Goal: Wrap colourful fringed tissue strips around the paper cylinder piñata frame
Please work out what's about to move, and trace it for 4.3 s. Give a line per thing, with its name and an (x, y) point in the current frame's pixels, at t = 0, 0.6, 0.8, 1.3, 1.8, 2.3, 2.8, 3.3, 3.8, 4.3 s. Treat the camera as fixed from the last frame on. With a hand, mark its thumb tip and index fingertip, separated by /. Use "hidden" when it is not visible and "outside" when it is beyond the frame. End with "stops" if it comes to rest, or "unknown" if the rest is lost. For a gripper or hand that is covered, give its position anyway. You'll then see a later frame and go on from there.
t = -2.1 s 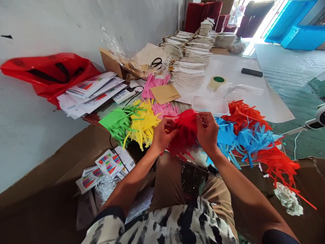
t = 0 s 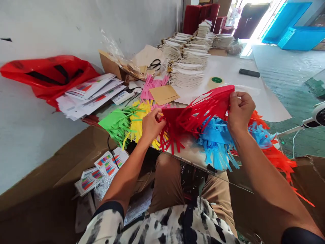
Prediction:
red fringed tissue sheet: (214, 103) (210, 112) (207, 112) (240, 97) (257, 153) (235, 190) (258, 223) (232, 217) (247, 212) (247, 197)
stack of red fringed tissue: (175, 125) (182, 133) (186, 131) (175, 130) (180, 129) stops
left hand: (162, 121)/(164, 116) (180, 126)/(178, 127) (187, 136)/(188, 129) (168, 122)/(172, 122) (175, 121)/(175, 109) (240, 185)/(233, 176) (265, 213)/(259, 212) (252, 205)/(239, 202) (240, 181)/(245, 173) (221, 156)/(224, 157)
right hand: (234, 89)/(232, 96) (225, 99)/(224, 105) (220, 99)/(219, 106) (272, 86)/(264, 93) (275, 149)/(271, 148) (244, 180)/(239, 181) (271, 201)/(249, 189) (247, 211)/(242, 210) (255, 201)/(260, 208) (251, 185)/(245, 185)

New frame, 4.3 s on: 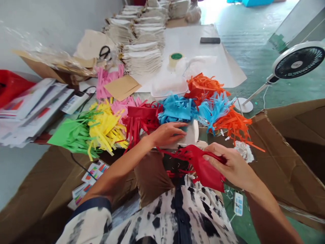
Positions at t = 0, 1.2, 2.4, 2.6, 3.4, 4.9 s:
red fringed tissue sheet: (204, 167) (197, 141) (196, 144) (195, 144) (198, 142) (185, 141)
left hand: (185, 136)/(189, 136) (196, 155)/(201, 146) (187, 140)/(185, 142) (186, 139)/(182, 140) (195, 151)/(199, 144) (173, 138)/(164, 141)
right hand: (206, 156)/(204, 157) (204, 146)/(205, 136) (206, 144)/(209, 151) (205, 142)/(211, 150) (204, 141)/(209, 148) (205, 158)/(199, 150)

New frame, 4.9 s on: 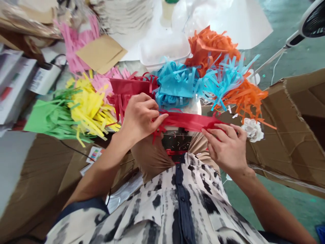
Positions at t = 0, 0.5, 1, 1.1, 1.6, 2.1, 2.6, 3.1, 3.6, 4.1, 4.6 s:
red fringed tissue sheet: (186, 121) (197, 122) (198, 121) (199, 121) (201, 121) (199, 120) (202, 122) (200, 119) (194, 119) (194, 119) (197, 119)
left hand: (172, 118)/(161, 122) (190, 129)/(195, 125) (183, 127)/(195, 125) (183, 127)/(194, 125) (180, 127)/(195, 125) (192, 133)/(198, 128) (194, 130)/(194, 127) (195, 126)/(194, 125) (184, 118)/(180, 119) (182, 116)/(178, 118) (189, 124)/(192, 123)
right hand: (208, 138)/(202, 131) (212, 132)/(208, 128) (208, 136)/(203, 132) (215, 138)/(210, 134) (226, 139)/(222, 138) (209, 137)/(203, 130) (211, 133)/(208, 126) (209, 126)/(204, 126) (208, 119)/(211, 123) (207, 119)/(211, 123) (207, 126)/(201, 123)

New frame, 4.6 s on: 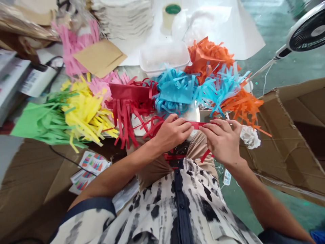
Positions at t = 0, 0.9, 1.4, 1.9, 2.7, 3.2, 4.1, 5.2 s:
red fringed tissue sheet: (196, 125) (197, 125) (195, 123) (195, 123) (200, 124) (196, 122) (194, 127) (187, 143)
left hand: (188, 130)/(192, 129) (191, 127)/(189, 128) (184, 122)/(180, 123) (188, 121)/(188, 119) (193, 125)/(191, 126) (188, 121)/(185, 122) (188, 135)/(193, 131) (186, 147)/(189, 145)
right hand: (206, 132)/(200, 129) (203, 129)/(200, 127) (206, 123)/(209, 126) (206, 123)/(205, 123) (210, 127)/(207, 126) (207, 123)/(207, 125) (200, 130)/(197, 127) (195, 144)/(189, 143)

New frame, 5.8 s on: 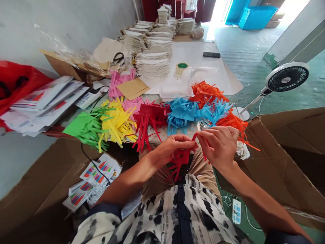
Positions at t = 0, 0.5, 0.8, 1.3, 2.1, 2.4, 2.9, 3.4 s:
red fringed tissue sheet: (187, 150) (184, 146) (183, 141) (179, 144) (180, 144) (179, 140) (185, 149) (188, 155)
left hand: (197, 143)/(194, 145) (195, 131)/(190, 132) (192, 122)/(188, 119) (185, 121)/(185, 123) (186, 122)/(185, 124) (185, 120)/(183, 123) (203, 136)/(199, 139) (205, 143)/(200, 144)
right hand: (199, 134)/(197, 134) (192, 123)/(192, 127) (190, 112)/(193, 118) (176, 94)/(178, 90) (178, 87)/(181, 85) (190, 104)/(190, 108) (204, 136)/(203, 137) (204, 144)/(206, 149)

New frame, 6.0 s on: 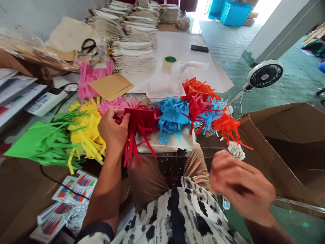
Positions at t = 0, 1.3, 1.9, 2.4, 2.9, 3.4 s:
stack of red fringed tissue: (139, 124) (137, 127) (138, 124) (136, 118) (132, 117) (129, 119)
red fringed tissue sheet: hidden hidden hidden (146, 89) (144, 98) (154, 99)
left hand: (129, 115)/(124, 113) (124, 117)/(122, 118) (125, 115)/(124, 117) (114, 113)/(116, 113) (112, 103)/(112, 101) (99, 102)/(102, 105)
right hand: (215, 174)/(215, 175) (137, 116)/(139, 116) (133, 105)/(136, 109) (151, 74)/(155, 82) (149, 84)/(151, 90) (164, 89)/(164, 92)

